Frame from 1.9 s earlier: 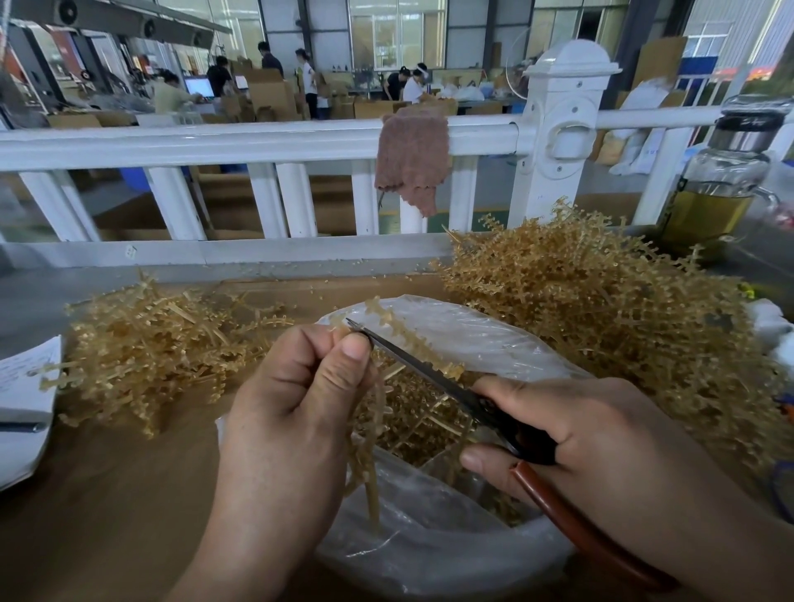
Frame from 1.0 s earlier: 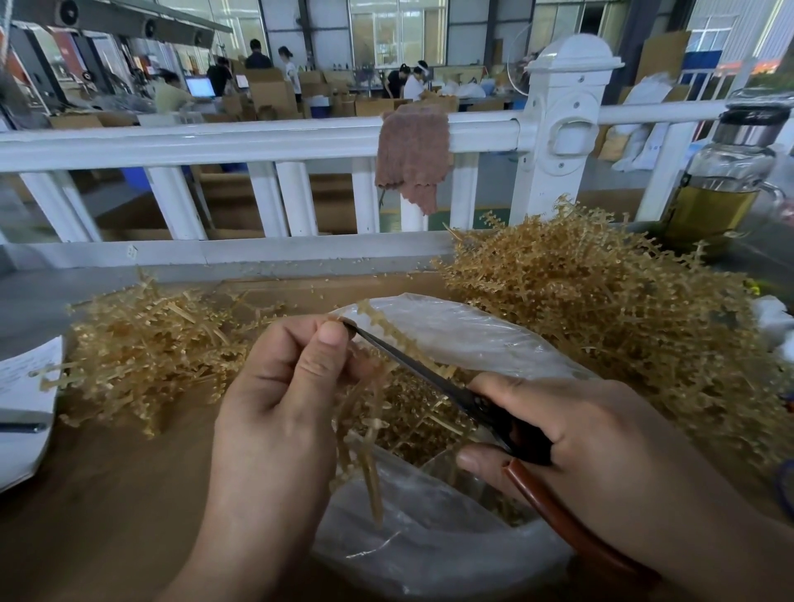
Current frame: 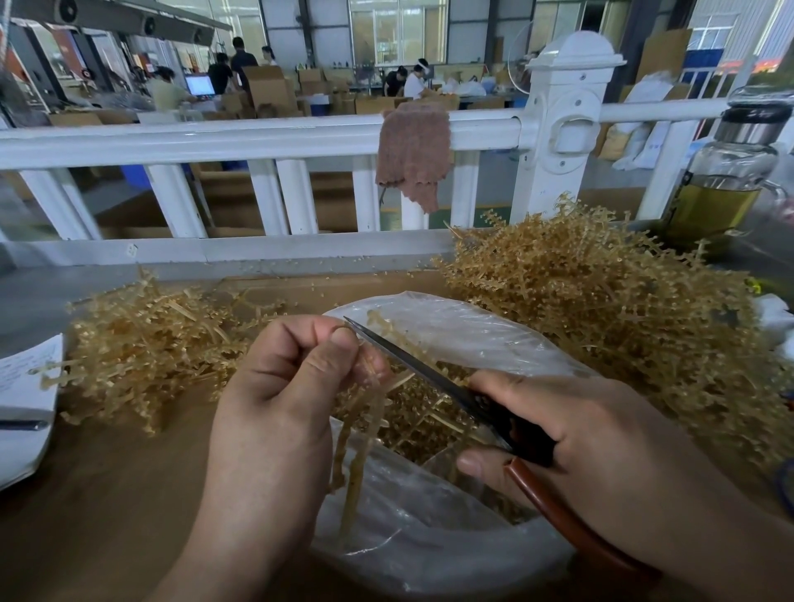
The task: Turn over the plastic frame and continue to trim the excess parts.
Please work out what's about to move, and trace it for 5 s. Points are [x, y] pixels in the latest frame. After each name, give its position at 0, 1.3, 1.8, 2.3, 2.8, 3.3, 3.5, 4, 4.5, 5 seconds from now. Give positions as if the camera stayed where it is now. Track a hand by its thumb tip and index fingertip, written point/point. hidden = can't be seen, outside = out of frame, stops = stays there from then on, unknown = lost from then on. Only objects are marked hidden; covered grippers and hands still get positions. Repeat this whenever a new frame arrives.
scissors with red-brown handles: [486, 410] [490, 411] [508, 375] [552, 372] [493, 401] [551, 360] [536, 363] [512, 385] [480, 432] [477, 418]
amber branched plastic frame: [373, 387] [377, 389] [401, 384] [392, 377] [433, 373] [469, 386] [455, 379] [324, 321] [307, 305] [339, 301]
left hand: [340, 340]/[355, 351] [351, 342]/[367, 356] [355, 350]/[363, 359] [334, 338]/[358, 345] [413, 364]/[414, 358] [491, 435]/[469, 414] [462, 408]/[457, 416] [342, 340]/[334, 355] [323, 323]/[315, 340] [355, 339]/[338, 343]
right hand: [464, 469]/[453, 389] [472, 459]/[467, 403] [457, 418]/[456, 348] [467, 419]/[501, 331] [435, 447]/[437, 371] [485, 406]/[501, 326] [463, 399]/[487, 326] [474, 455]/[450, 355] [476, 516]/[428, 401] [447, 492]/[422, 394]

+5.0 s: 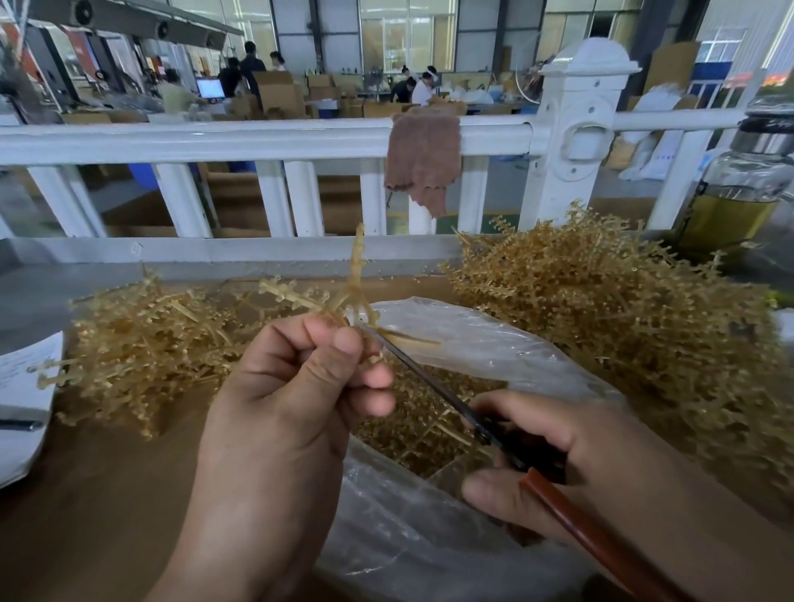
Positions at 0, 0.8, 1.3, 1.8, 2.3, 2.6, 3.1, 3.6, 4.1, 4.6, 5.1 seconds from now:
scissors with red-brown handles: [494, 434] [500, 431] [504, 429] [510, 428] [513, 426] [512, 428] [509, 425] [499, 423] [497, 421] [500, 420] [503, 422]
amber branched plastic frame: [349, 305] [311, 319] [295, 314] [299, 310] [295, 308] [299, 311] [314, 305] [313, 308] [313, 310] [327, 309] [331, 308]
left hand: [365, 346]/[346, 349] [404, 353]/[393, 352] [354, 339]/[353, 346] [355, 344]/[364, 347] [365, 343]/[356, 337] [351, 343]/[353, 349] [349, 342]/[339, 355] [348, 344]/[346, 352] [344, 345]/[345, 355] [361, 353]/[361, 360] [361, 353]/[358, 363]
right hand: [463, 516]/[434, 406] [467, 489]/[445, 412] unknown

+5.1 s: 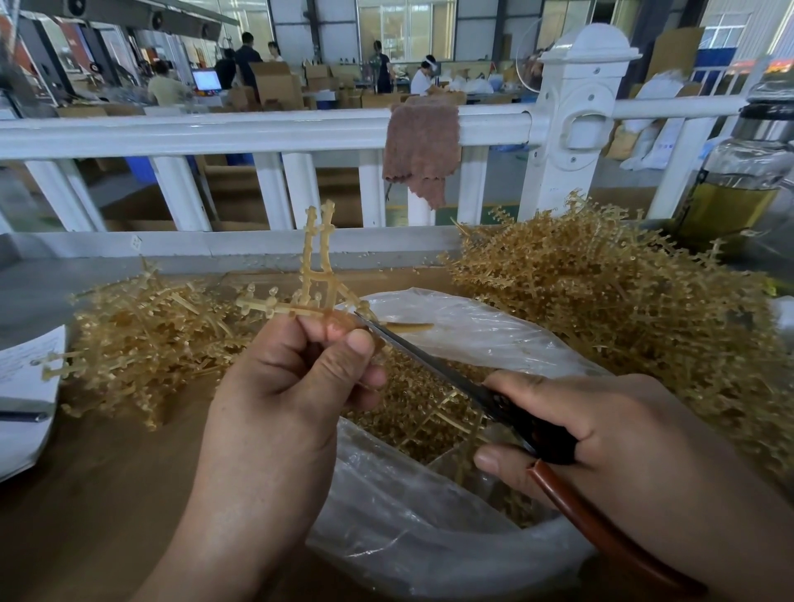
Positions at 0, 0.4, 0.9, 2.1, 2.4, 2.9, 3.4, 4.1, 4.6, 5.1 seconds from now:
amber branched plastic frame: [329, 298] [329, 299] [348, 306] [343, 298] [354, 302] [352, 299] [360, 305] [357, 304] [355, 306] [373, 307]
left hand: [359, 342]/[356, 351] [361, 343]/[358, 352] [377, 356]/[370, 363] [370, 354]/[362, 359] [381, 355]/[378, 364] [380, 356]/[375, 358] [354, 337]/[356, 359] [356, 337]/[355, 353] [352, 337]/[349, 354] [370, 339]/[360, 357]
right hand: [488, 469]/[475, 370] [487, 466]/[473, 375] [486, 481]/[458, 365] [495, 481]/[457, 386] [500, 485]/[465, 384] [489, 471]/[468, 396] [488, 469]/[471, 379] [475, 472]/[465, 383] [480, 469]/[459, 403] [486, 475]/[465, 389]

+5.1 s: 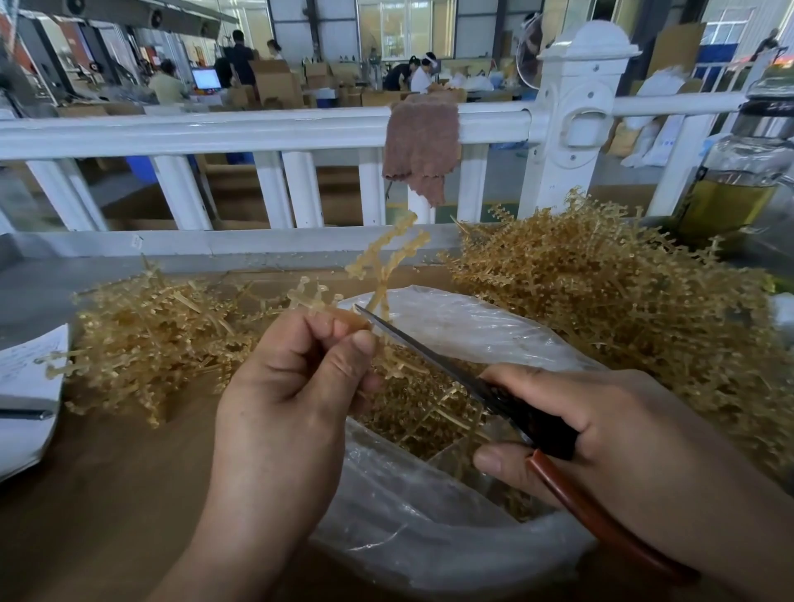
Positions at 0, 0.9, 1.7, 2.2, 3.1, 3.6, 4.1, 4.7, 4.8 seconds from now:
amber branched plastic frame: [372, 305] [368, 303] [372, 312] [385, 322] [382, 328] [381, 331] [385, 331] stops
left hand: [370, 337]/[360, 355] [359, 331]/[355, 347] [375, 337]/[367, 357] [349, 331]/[355, 341] [353, 336]/[356, 345] [351, 332]/[362, 346] [355, 335]/[363, 347] [338, 327]/[355, 333] [342, 331]/[353, 331]
right hand: [484, 470]/[464, 386] [479, 483]/[458, 405] [485, 465]/[470, 387] [473, 457]/[465, 391] [465, 475]/[457, 354] [466, 458]/[462, 376] [479, 463]/[459, 380] [476, 453]/[472, 407] [477, 461]/[463, 385]

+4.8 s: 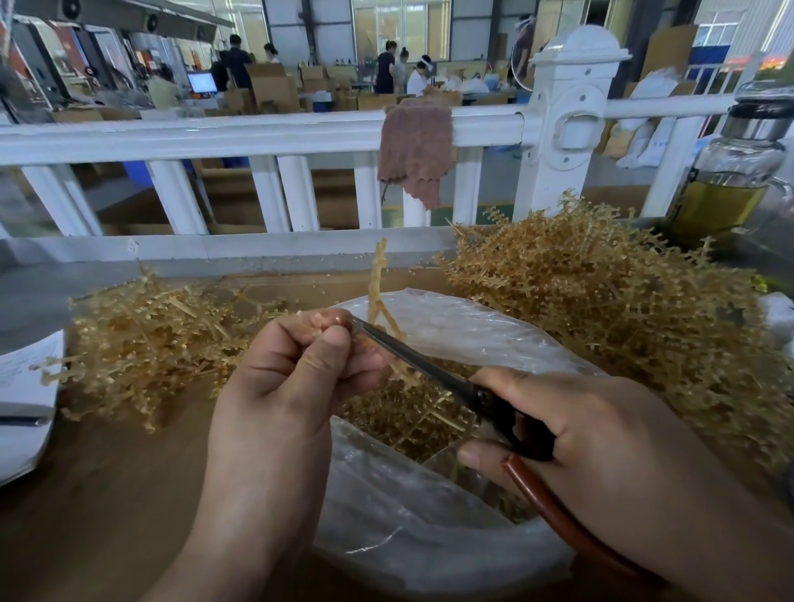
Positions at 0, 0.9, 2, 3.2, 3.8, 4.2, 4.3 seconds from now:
scissors with red-brown handles: [486, 405] [488, 400] [503, 406] [493, 401] [484, 400] stops
amber branched plastic frame: [381, 328] [386, 339] [398, 357] [391, 351] [386, 370] stops
left hand: [337, 334]/[348, 334] [348, 329]/[331, 346] [362, 350]/[345, 352] [342, 335]/[343, 342] [352, 342]/[349, 354] [347, 335]/[358, 348] [347, 333]/[358, 347]
right hand: [470, 461]/[458, 386] [475, 473]/[452, 375] [489, 475]/[470, 385] [480, 465]/[467, 365] [463, 472]/[455, 399] [462, 473]/[450, 384] [463, 477]/[453, 383]

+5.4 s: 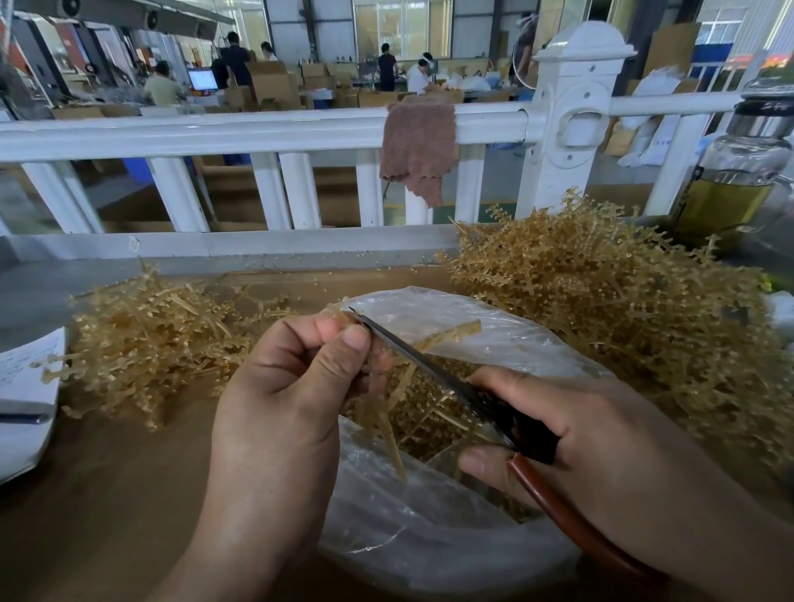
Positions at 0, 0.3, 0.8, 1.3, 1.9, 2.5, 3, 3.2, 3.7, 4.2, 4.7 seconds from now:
amber branched plastic frame: [393, 372] [401, 378] [405, 382] [405, 385] [403, 387] [385, 394] [390, 390] [390, 389] [400, 397] [401, 399] [405, 401]
left hand: [363, 334]/[356, 342] [371, 342]/[364, 343] [365, 341]/[367, 347] [362, 340]/[370, 351] [356, 327]/[373, 355] [340, 333]/[356, 328] [332, 328]/[346, 343] [340, 332]/[354, 347] [354, 336]/[374, 336] [353, 339]/[379, 341] [351, 339]/[377, 345]
right hand: [471, 473]/[453, 382] [475, 474]/[460, 372] [482, 469]/[465, 367] [488, 473]/[461, 391] [486, 466]/[471, 397] [474, 471]/[473, 385] [473, 485]/[465, 369] [467, 485]/[459, 373] [477, 478]/[468, 352] [472, 471]/[472, 349] [485, 466]/[464, 360]

